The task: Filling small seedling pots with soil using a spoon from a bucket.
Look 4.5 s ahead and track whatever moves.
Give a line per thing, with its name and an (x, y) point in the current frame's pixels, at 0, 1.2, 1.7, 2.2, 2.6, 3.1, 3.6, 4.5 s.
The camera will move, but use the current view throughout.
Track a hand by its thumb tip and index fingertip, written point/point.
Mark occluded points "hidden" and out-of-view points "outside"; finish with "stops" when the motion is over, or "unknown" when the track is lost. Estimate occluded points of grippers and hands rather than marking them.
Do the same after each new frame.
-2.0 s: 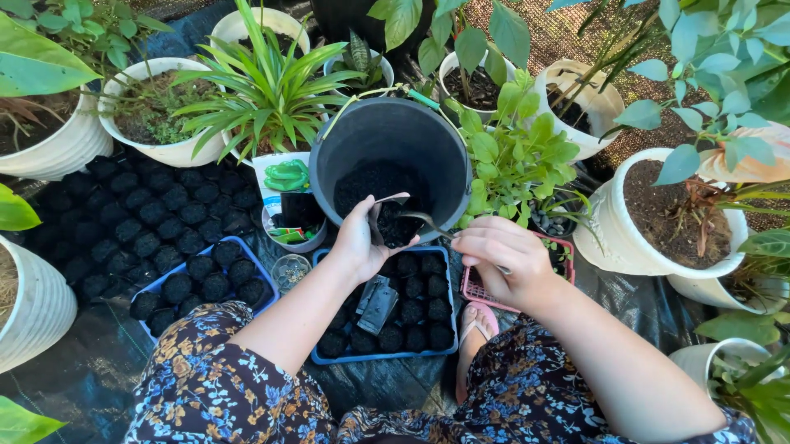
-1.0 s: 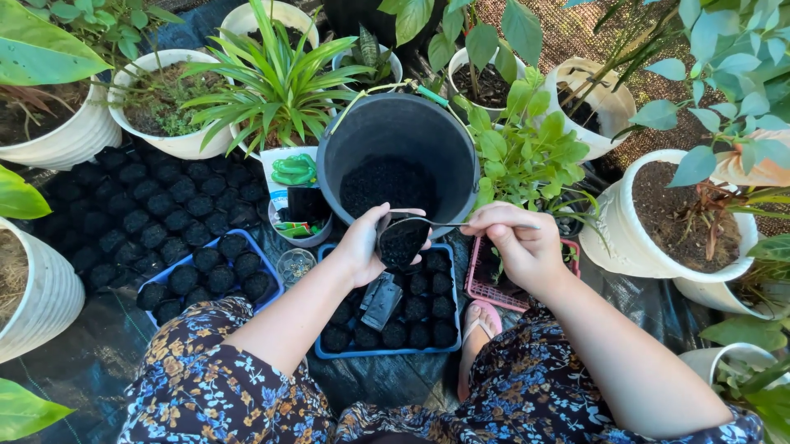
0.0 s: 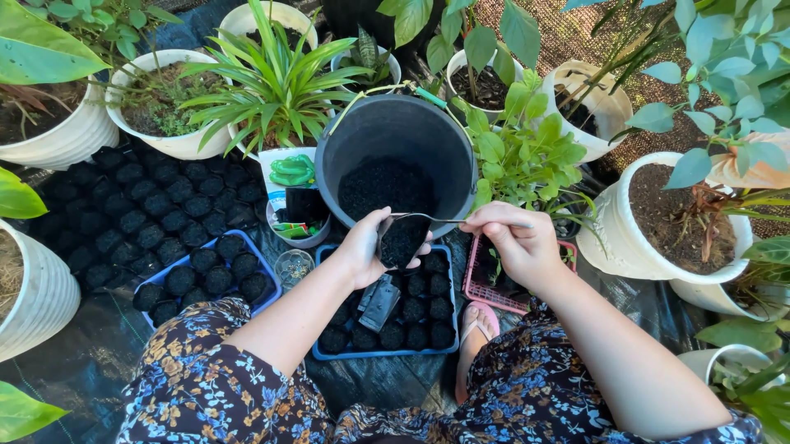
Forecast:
small black seedling bag: (401, 241) (385, 224) (383, 220) (384, 224) (385, 233) (367, 224) (352, 221) (360, 227)
metal spoon: (452, 221) (420, 249) (421, 263) (428, 244) (429, 245) (443, 169) (410, 197) (419, 211)
left hand: (390, 207)/(419, 213) (365, 192)/(396, 188) (361, 193)/(394, 186) (363, 192)/(394, 187) (367, 197)/(397, 196) (344, 188)/(356, 198) (332, 193)/(353, 189) (333, 197)/(363, 190)
right hand: (484, 220)/(467, 225) (447, 286)/(426, 267) (451, 296)/(427, 279) (450, 273)/(432, 256) (448, 272)/(433, 257) (457, 165)/(448, 167) (410, 196)/(408, 197) (437, 194)/(426, 199)

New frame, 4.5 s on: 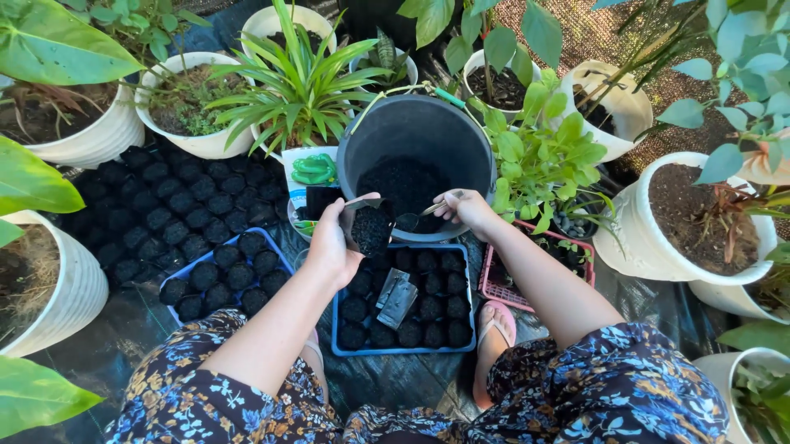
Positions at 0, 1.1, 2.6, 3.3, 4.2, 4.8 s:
small black seedling bag: (368, 227) (381, 209) (409, 209) (403, 220) (409, 223) (410, 224)
metal spoon: (428, 211) (467, 160) (450, 224) (453, 221) (459, 218) (461, 223)
left hand: (342, 197)/(372, 190) (351, 183)/(370, 186) (389, 177)/(409, 185) (384, 189)/(417, 191) (392, 194)/(424, 200) (393, 193)/(424, 199)
right hand: (447, 193)/(436, 199) (513, 142)/(489, 146) (454, 252)/(446, 235) (488, 236)/(463, 231) (507, 220)/(477, 225) (506, 223)/(477, 227)

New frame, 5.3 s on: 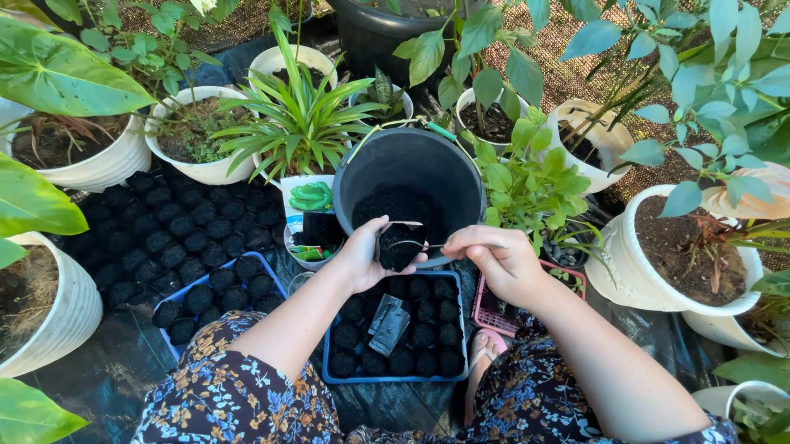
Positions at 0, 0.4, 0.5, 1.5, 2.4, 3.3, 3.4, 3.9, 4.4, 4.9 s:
small black seedling bag: (400, 245) (397, 246) (397, 242) (395, 233) (389, 227) (377, 220) (378, 220) (381, 219) (380, 221) (384, 229)
metal spoon: (434, 247) (433, 253) (431, 250) (434, 244) (425, 246) (418, 251) (419, 254) (414, 256) (412, 249) (413, 257)
left hand: (387, 215)/(416, 221) (386, 213)/(415, 219) (383, 212)/(414, 218) (378, 208)/(408, 209) (368, 200)/(391, 201) (353, 197)/(376, 190) (353, 202)/(373, 200) (354, 190)/(375, 195) (355, 192)/(371, 198) (363, 198)/(397, 191)
right hand: (470, 244)/(448, 251) (446, 264)/(434, 256) (453, 253)/(436, 255) (454, 262)/(439, 256) (434, 268)/(421, 251) (420, 285)/(422, 275) (417, 289)/(424, 279) (413, 291)/(422, 284) (425, 272)/(414, 261) (427, 281)/(416, 270)

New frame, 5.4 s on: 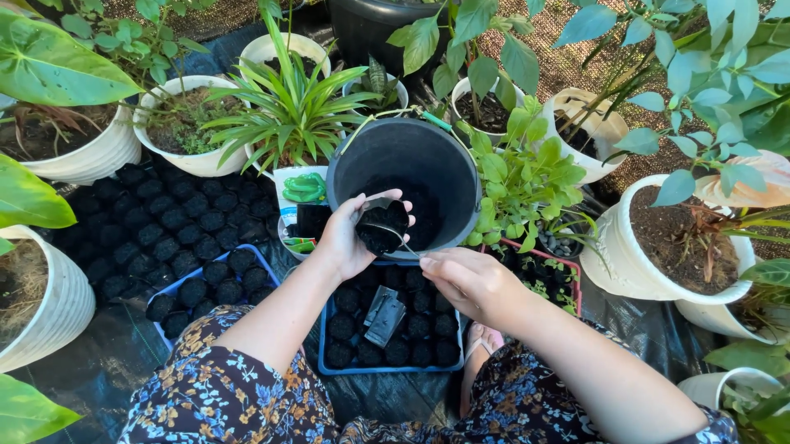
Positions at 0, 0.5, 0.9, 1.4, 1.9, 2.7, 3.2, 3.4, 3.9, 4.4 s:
small black seedling bag: (381, 227) (384, 232) (383, 231) (383, 234) (374, 219) (360, 208) (361, 204) (365, 206) (362, 206) (358, 205)
metal spoon: (413, 253) (425, 250) (430, 255) (427, 243) (422, 230) (453, 181) (412, 199) (412, 202) (412, 211) (412, 221)
left hand: (364, 191)/(398, 188) (369, 195)/(404, 197) (367, 196)/(401, 195) (370, 196)/(406, 199) (347, 190)/(379, 179) (328, 189)/(353, 172) (328, 188)/(356, 171) (331, 190)/(356, 173) (328, 190)/(355, 173) (326, 187)/(352, 168)
right hand: (432, 268)/(424, 266) (443, 262)/(441, 264) (448, 262)/(445, 265) (441, 254)/(437, 257) (433, 251)/(427, 245) (466, 191)/(465, 191) (411, 199)/(410, 200) (403, 211)/(400, 209) (395, 211)/(392, 219) (429, 204)/(415, 212)

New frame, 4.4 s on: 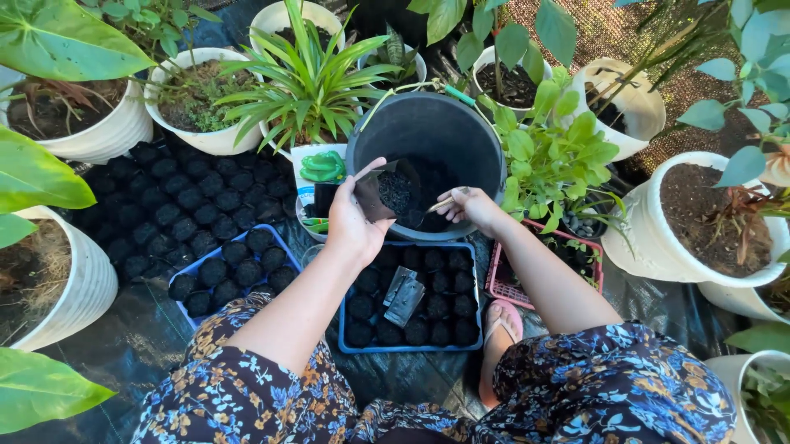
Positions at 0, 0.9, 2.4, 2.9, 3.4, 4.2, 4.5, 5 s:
small black seedling bag: (385, 192) (397, 189) (413, 210) (415, 218) (416, 220) (417, 217) (414, 213) (416, 220)
metal spoon: (436, 206) (496, 161) (473, 227) (479, 221) (476, 227) (484, 214) (468, 226) (467, 225)
left hand: (352, 173)/(379, 152) (362, 172)/(387, 153) (392, 182)/(425, 182) (401, 184)/(434, 187) (401, 184)/(435, 187) (400, 186)/(428, 188) (396, 185)/(422, 186) (399, 186)/(429, 188)
right hand: (454, 189)/(439, 197) (553, 138)/(520, 144) (508, 257)/(480, 238) (529, 233)/(495, 227) (526, 229)/(492, 229) (523, 231)/(494, 220) (505, 242)/(478, 233) (508, 232)/(480, 230)

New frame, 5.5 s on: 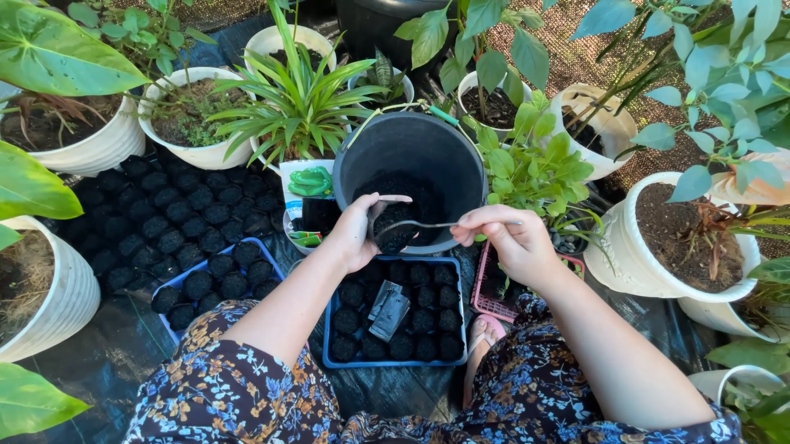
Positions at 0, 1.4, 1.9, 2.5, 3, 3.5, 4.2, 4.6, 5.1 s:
small black seedling bag: (393, 227) (368, 201) (371, 201) (376, 199) (388, 211) (389, 217) (358, 197) stops
metal spoon: (441, 224) (448, 203) (446, 221) (463, 204) (432, 219) (436, 208) (408, 186) (388, 209) (402, 212)
left hand: (377, 190)/(406, 193) (340, 176)/(360, 170) (341, 181)/(362, 166) (346, 173)/(365, 164) (366, 181)/(386, 180) (369, 189)/(393, 194) (330, 167)/(345, 174) stops
right hand: (484, 220)/(460, 226) (458, 205)/(446, 203) (446, 219)/(443, 224) (509, 211)/(494, 211) (458, 238)/(445, 233) (472, 219)/(451, 221) (407, 183)/(403, 183) (388, 207)/(385, 208) (412, 192)/(403, 202)

